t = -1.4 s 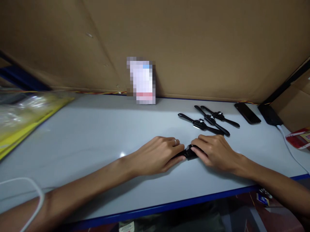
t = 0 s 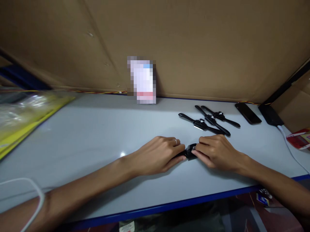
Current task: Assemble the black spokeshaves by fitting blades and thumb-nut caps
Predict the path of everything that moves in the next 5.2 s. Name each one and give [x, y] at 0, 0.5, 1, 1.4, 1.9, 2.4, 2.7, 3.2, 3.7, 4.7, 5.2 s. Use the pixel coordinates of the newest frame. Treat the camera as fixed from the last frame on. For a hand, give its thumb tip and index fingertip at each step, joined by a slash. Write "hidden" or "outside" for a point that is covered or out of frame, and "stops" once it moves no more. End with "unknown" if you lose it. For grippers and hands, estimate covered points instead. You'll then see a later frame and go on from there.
right hand: [195, 150]/[199, 154] [195, 148]/[196, 150] [193, 149]/[200, 150] [194, 149]/[196, 151] [196, 149]/[193, 150] [191, 153]/[191, 153] [194, 149]/[190, 144] [191, 152]/[191, 154] [193, 149]/[192, 150] [196, 150]/[190, 148] [193, 149]/[189, 152]

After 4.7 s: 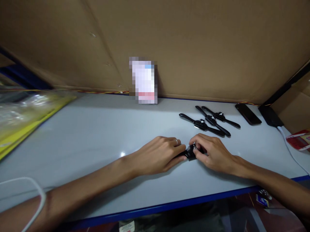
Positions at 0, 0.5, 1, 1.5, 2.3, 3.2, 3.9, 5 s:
slotted steel blade: hidden hidden hidden [193, 155] [196, 137] stops
black blade cap: hidden hidden hidden [194, 148] [197, 132] [198, 133] [199, 133] [187, 127]
right hand: [196, 150]/[191, 148] [193, 150]/[189, 152] [194, 149]/[194, 150] [193, 148]/[194, 148] [197, 131]/[198, 134] [197, 132]/[197, 133] [200, 132]/[195, 131] [204, 132]/[191, 121]

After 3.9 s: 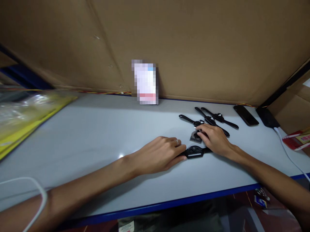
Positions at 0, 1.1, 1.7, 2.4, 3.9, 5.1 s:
black spokeshave: [194, 152] [194, 152] [192, 153] [165, 126] [169, 117] [169, 117]
black spokeshave: [218, 118] [218, 118] [218, 118] [218, 118] [220, 118] [192, 155]
black blade cap: [199, 133] [187, 127] stops
left hand: [184, 155]/[176, 157] [184, 156]/[176, 155] [181, 156]/[175, 155] [153, 128]/[148, 132] [163, 123]/[158, 124] [185, 163]/[176, 154]
right hand: [199, 132]/[195, 131] [204, 132]/[191, 122] [209, 125]/[201, 124] [207, 125]/[200, 123] [227, 124]/[226, 124] [203, 160]/[207, 162]

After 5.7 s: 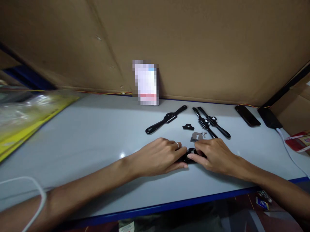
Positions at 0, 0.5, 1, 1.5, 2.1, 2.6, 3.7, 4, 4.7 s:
right hand: [190, 154]/[200, 156] [193, 153]/[197, 156] [199, 156]/[192, 161] [202, 157]/[195, 161] [204, 153]/[201, 158] [204, 153]/[196, 155] [198, 155]/[196, 157] [193, 159]/[192, 159] [192, 153]/[193, 151]

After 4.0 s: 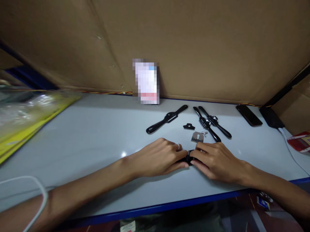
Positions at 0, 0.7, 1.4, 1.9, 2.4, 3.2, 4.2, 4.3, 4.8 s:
slotted steel blade: hidden [194, 157] [197, 139] [198, 138] [199, 137] [199, 137] [198, 137] [197, 137] [195, 133]
black blade cap: [191, 155] [194, 152] [200, 135] [201, 134] [203, 132] [203, 132] hidden hidden hidden
right hand: [194, 159]/[192, 158] [193, 153]/[193, 151] [200, 134]/[200, 135] [201, 133]/[202, 133] [204, 129]/[204, 129] [208, 128]/[205, 130] [208, 138]/[204, 140] [207, 140]/[200, 141] [203, 140]/[193, 136]

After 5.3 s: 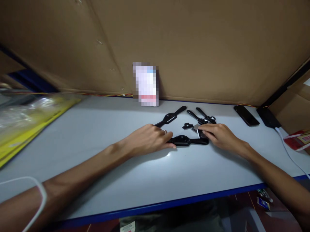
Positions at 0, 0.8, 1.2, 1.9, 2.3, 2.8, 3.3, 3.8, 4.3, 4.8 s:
black spokeshave: [182, 141] [171, 122] [172, 123] [173, 118] [170, 115] stops
black spokeshave: [210, 119] [210, 119] [210, 119] [211, 120] [214, 120] [216, 118] [190, 149] [188, 152] stops
left hand: [176, 146]/[163, 141] [166, 126]/[151, 131] [169, 130]/[161, 127] [159, 128]/[174, 118] [154, 128]/[170, 115] [158, 126]/[170, 114] [183, 154]/[180, 143] [184, 159]/[176, 151] [184, 158]/[175, 154] [185, 160]/[176, 154]
right hand: [205, 131]/[194, 129] [206, 131]/[196, 119] [204, 133]/[195, 123] [219, 126]/[221, 127] [221, 127]/[222, 128] [221, 124]/[225, 129] [201, 154]/[206, 156] [200, 155]/[200, 153] stops

